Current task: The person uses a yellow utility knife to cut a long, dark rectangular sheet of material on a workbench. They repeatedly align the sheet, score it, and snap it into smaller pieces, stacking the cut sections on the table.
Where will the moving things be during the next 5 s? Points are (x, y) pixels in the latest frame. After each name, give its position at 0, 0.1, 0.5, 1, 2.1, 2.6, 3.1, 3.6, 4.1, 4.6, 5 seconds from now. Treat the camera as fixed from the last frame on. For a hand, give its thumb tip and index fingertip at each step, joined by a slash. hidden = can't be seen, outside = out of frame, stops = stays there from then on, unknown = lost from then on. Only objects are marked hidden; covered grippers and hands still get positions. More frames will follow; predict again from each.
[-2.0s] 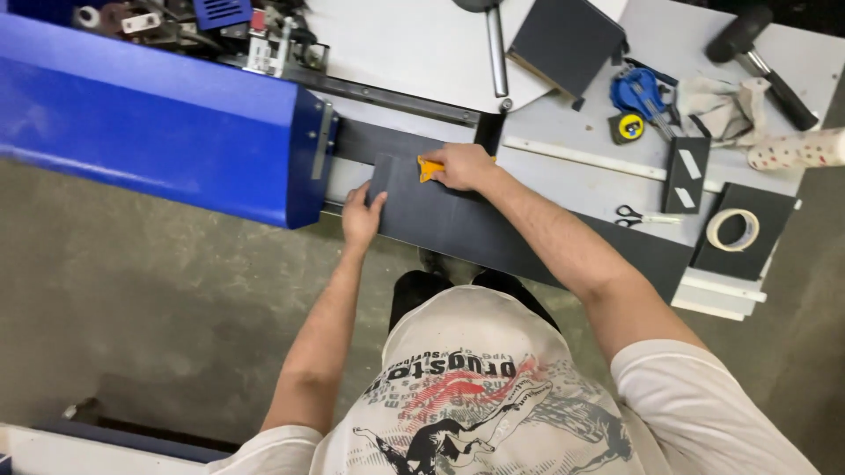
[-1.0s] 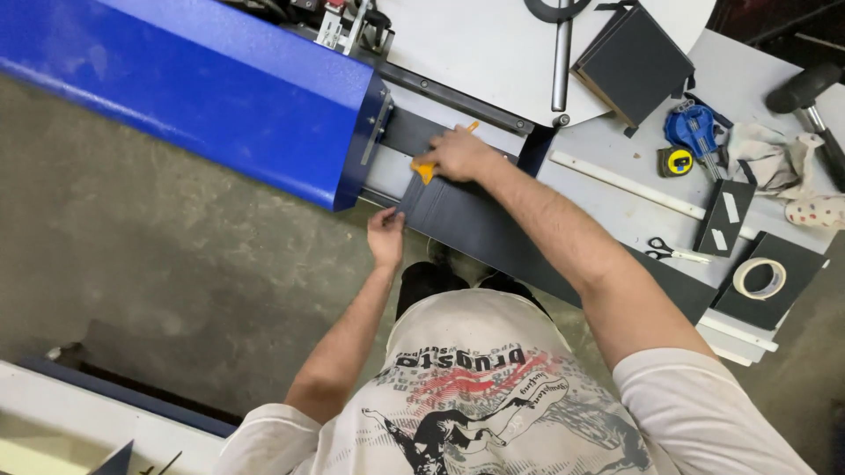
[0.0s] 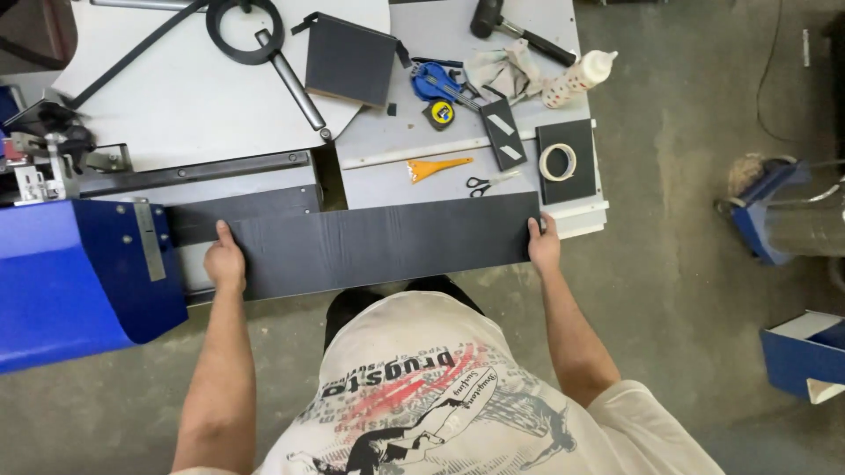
long dark rectangular panel: (385, 244) (389, 244) (428, 239) (415, 233) (391, 238) (381, 239) stops
yellow utility knife: (433, 168) (433, 168) (433, 168) (433, 168) (433, 168) (433, 168) (433, 168) (433, 168) (421, 168) (416, 240) (404, 230)
small dark square panel: (350, 59) (350, 59) (350, 59) (350, 59) (350, 59) (350, 59) (342, 55) (323, 113) (358, 237) stops
left hand: (220, 222)/(234, 249) (212, 221)/(229, 251) (142, 210)/(175, 221) (71, 200)/(100, 223) (257, 225)/(199, 225) (342, 152)/(329, 149) (393, 80)/(328, 32) (310, 131)/(322, 118) (387, 270)/(341, 219) stops
right hand: (532, 217)/(541, 214) (536, 211)/(543, 216) (637, 174)/(619, 203) (672, 161)/(657, 190) (512, 188)/(525, 196) (509, 197)/(529, 195) (520, 249)/(534, 242) (447, 179)/(440, 159) (432, 174)/(433, 164) (411, 248)/(415, 227) (402, 238)/(402, 217)

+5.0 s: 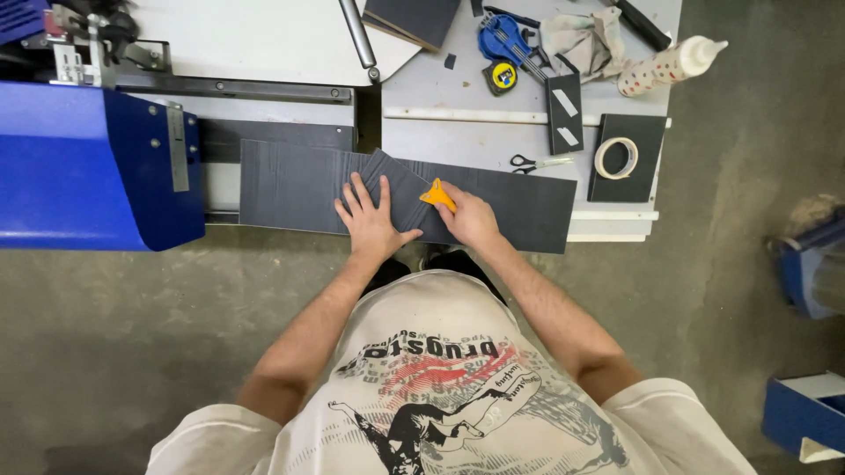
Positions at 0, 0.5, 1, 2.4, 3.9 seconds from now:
yellow utility knife: (441, 198) (403, 163) (465, 155) (468, 203) (444, 198)
small dark square panel: (391, 195) (383, 198) (395, 193) (411, 199) (411, 205)
left hand: (416, 236)/(382, 176) (416, 235)/(375, 178) (417, 236)/(377, 175) (414, 228)/(377, 174) (427, 184)/(425, 182)
right hand: (438, 206)/(442, 184) (402, 169)/(402, 148) (451, 153)/(453, 157) (463, 213)/(469, 191) (438, 206)/(440, 182)

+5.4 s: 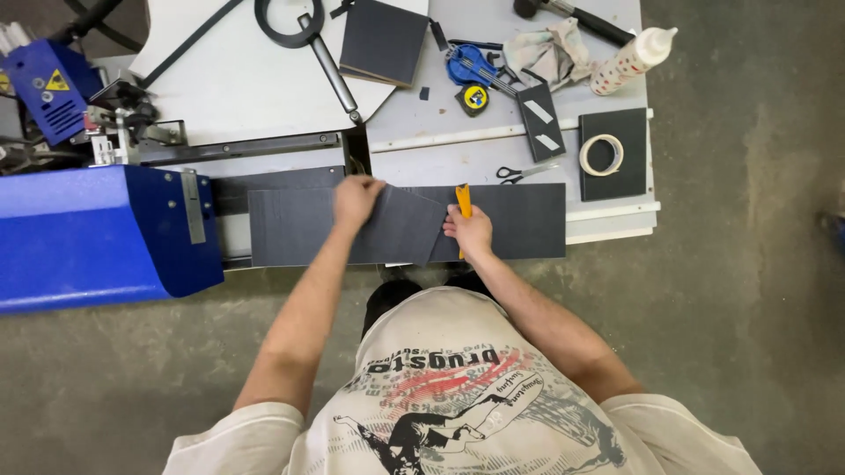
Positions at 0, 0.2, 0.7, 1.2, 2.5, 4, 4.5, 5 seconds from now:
long dark rectangular panel: (408, 224) (408, 224) (408, 224) (419, 221) (498, 218) (487, 208) stops
yellow utility knife: (463, 208) (463, 209) (471, 210) (434, 183) (513, 179) (329, 201) (303, 199) (280, 196)
small dark square panel: (407, 226) (409, 222) (413, 231) (295, 231) (352, 224) (294, 229) (286, 239) (285, 239)
left hand: (383, 181)/(376, 184) (388, 191)/(379, 182) (394, 199)/(377, 192) (254, 204)/(249, 214) (318, 194)/(328, 198) (262, 228)/(253, 223) (276, 214)/(260, 227) (266, 207)/(264, 214)
right hand: (450, 205)/(453, 210) (449, 208)/(453, 208) (450, 208)/(456, 206) (425, 189)/(427, 184) (503, 183)/(509, 177) (308, 208)/(324, 208) (297, 213)/(301, 207) (273, 193)/(284, 196)

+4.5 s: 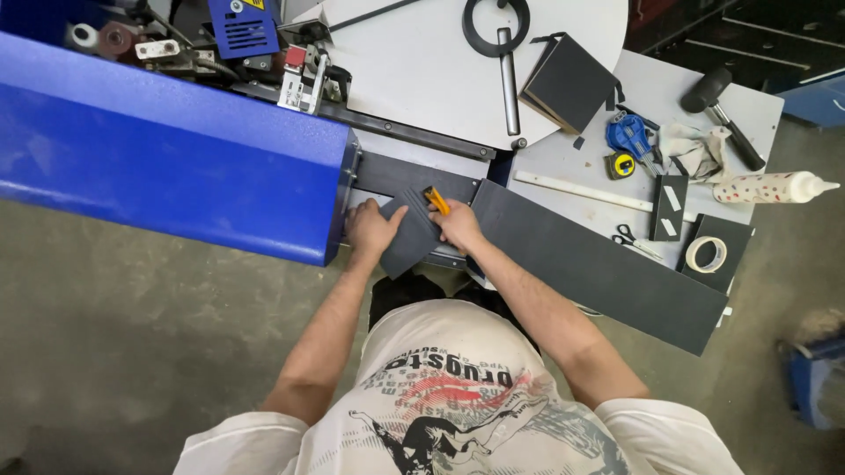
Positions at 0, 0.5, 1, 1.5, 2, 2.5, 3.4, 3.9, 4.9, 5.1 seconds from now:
yellow utility knife: (438, 203) (428, 197) (423, 193) (426, 188) (450, 162) (500, 248) (543, 261) (602, 277) (681, 299) (702, 306)
small dark square panel: (405, 235) (406, 235) (402, 234) (400, 231) (407, 235) (446, 233) (494, 241) (560, 252) (650, 290) (652, 285)
left hand: (406, 208)/(377, 213) (404, 199)/(389, 203) (402, 200)/(389, 202) (403, 200)/(391, 204) (405, 208)/(394, 205) (441, 225)/(439, 208) (428, 264)/(406, 243) (511, 241)/(515, 235) (585, 152)/(567, 126) (620, 118)/(583, 54)
right hand: (429, 215)/(430, 209) (427, 192)/(427, 196) (421, 188)/(423, 196) (420, 177)/(426, 186) (450, 173)/(453, 152) (470, 248)/(481, 235) (518, 255)/(529, 244) (590, 269)/(588, 274) (672, 290)/(669, 303) (693, 299)/(686, 312)

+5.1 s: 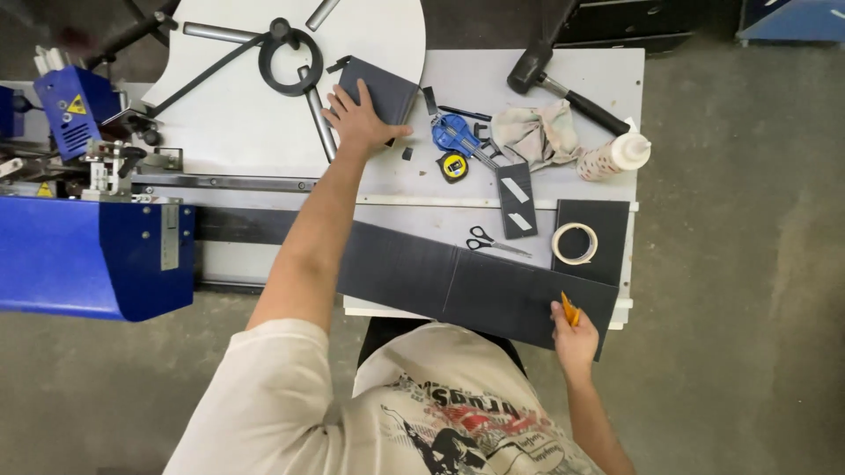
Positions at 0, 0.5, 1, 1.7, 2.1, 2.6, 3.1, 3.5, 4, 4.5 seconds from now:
yellow utility knife: (569, 310) (570, 320) (348, 264) (297, 231) (254, 223) (240, 222) (260, 220) (255, 219) (253, 231) (277, 256)
small dark square panel: (376, 96) (372, 92) (295, 247) (281, 259) (279, 261) (271, 263) (271, 263) (276, 262) (252, 265) (247, 267)
left hand: (412, 131)/(356, 81) (404, 119)/(345, 63) (314, 265)/(256, 256) (234, 238)/(246, 251) (236, 238)/(246, 250) (229, 240)/(241, 251) (233, 240)/(243, 252) (237, 238)/(247, 252) (223, 250)/(229, 248) (202, 254)/(201, 243)
right hand: (557, 303)/(555, 318) (555, 309)/(554, 314) (331, 276)/(335, 259) (288, 225)/(296, 228) (252, 223)/(263, 223) (236, 219)/(250, 222) (259, 217)/(274, 222) (260, 221)/(267, 224) (240, 241)/(255, 243) (253, 276)/(273, 261)

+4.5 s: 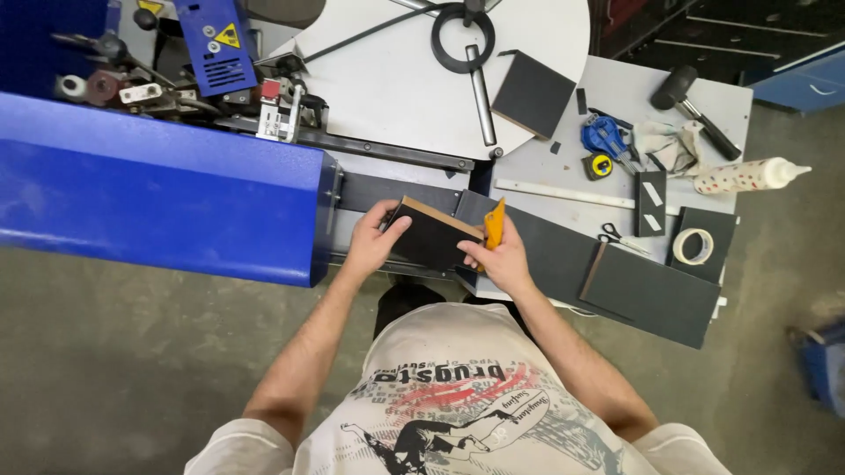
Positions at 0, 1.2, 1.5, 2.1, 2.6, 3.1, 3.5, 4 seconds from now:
yellow utility knife: (494, 227) (406, 197) (395, 192) (386, 191) (384, 191) (392, 195) (390, 190) (398, 199)
small dark square panel: (433, 237) (398, 235) stops
left hand: (409, 218)/(405, 207) (373, 224)/(374, 216) (380, 215)/(375, 223) stops
right hand: (461, 246)/(484, 233) (411, 194)/(418, 200) (402, 190)/(407, 199) (387, 184)/(402, 196) (387, 186)/(404, 197) (386, 193)/(401, 197) (390, 186)/(405, 200) (385, 195)/(399, 194)

